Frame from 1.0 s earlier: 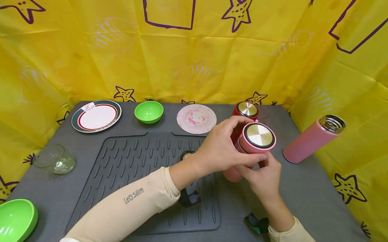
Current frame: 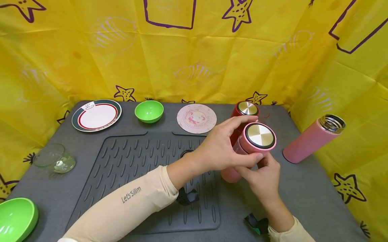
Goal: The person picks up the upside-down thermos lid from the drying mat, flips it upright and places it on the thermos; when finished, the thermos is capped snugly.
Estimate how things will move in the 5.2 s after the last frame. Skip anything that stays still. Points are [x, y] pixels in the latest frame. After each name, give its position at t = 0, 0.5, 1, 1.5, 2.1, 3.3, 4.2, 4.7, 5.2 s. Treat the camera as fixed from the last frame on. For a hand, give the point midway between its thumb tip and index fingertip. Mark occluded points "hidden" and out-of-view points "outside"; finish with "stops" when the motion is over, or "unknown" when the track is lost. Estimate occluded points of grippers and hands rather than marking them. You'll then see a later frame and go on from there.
pink thermos: [242, 160] [241, 162] [240, 160] [240, 162] [240, 162] [237, 166] [271, 142] stops
pink thermos lid with steel top: [259, 138] [256, 140] [255, 138] [256, 140] [255, 140] [253, 142] [291, 122] [288, 118] [289, 118]
left hand: [258, 139] [257, 143] [256, 141] [257, 142] [257, 143] [257, 148] [205, 147] [196, 149] [189, 156]
right hand: [239, 156] [237, 158] [237, 155] [236, 159] [237, 158] [234, 161] [271, 134] [270, 130] [270, 129]

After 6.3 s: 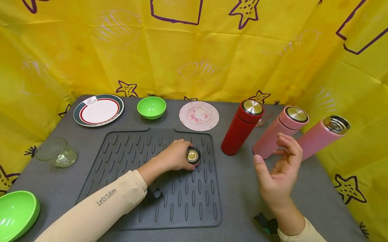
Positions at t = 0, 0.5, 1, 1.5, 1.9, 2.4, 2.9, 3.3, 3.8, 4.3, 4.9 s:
pink thermos: [318, 138] [318, 138] [318, 138] [318, 138] [318, 138] [318, 138] [318, 138] [314, 139] [320, 144] [315, 158] [258, 161]
pink thermos lid with steel top: [193, 156] [201, 157] [207, 162] [211, 153] [210, 156] [207, 157] [200, 152] [195, 150] [195, 148] [201, 146] [217, 141]
left hand: [191, 159] [201, 160] [206, 164] [207, 152] [208, 158] [209, 160] [202, 155] [198, 153] [197, 151] [201, 150] [215, 144]
right hand: [268, 148] [215, 155] [206, 163] [213, 156] [216, 158] [241, 155] [334, 136] [317, 134] [317, 140] [307, 157] [247, 164]

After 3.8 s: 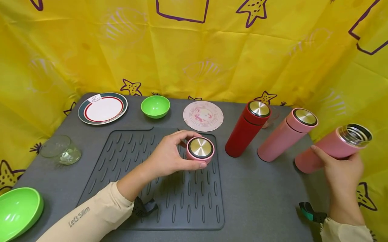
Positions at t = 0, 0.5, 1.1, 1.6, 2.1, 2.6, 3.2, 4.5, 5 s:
pink thermos: [331, 149] [326, 164] [264, 166] [256, 167] [258, 168] [259, 168] [259, 169] [255, 166] [252, 165]
pink thermos lid with steel top: [200, 150] [204, 148] [219, 143] [245, 136] [267, 141] [271, 142] [271, 143] [267, 146] [267, 146]
left hand: [201, 153] [205, 151] [220, 146] [248, 139] [271, 145] [273, 145] [273, 147] [268, 146] [266, 148]
right hand: [326, 144] [315, 161] [252, 166] [243, 166] stops

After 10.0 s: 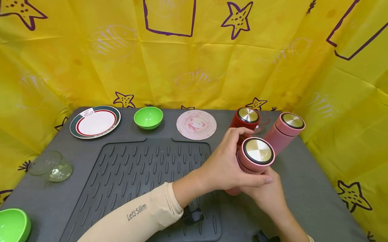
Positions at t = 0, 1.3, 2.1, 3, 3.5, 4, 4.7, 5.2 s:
left hand: [260, 155] [261, 157] [260, 158] stops

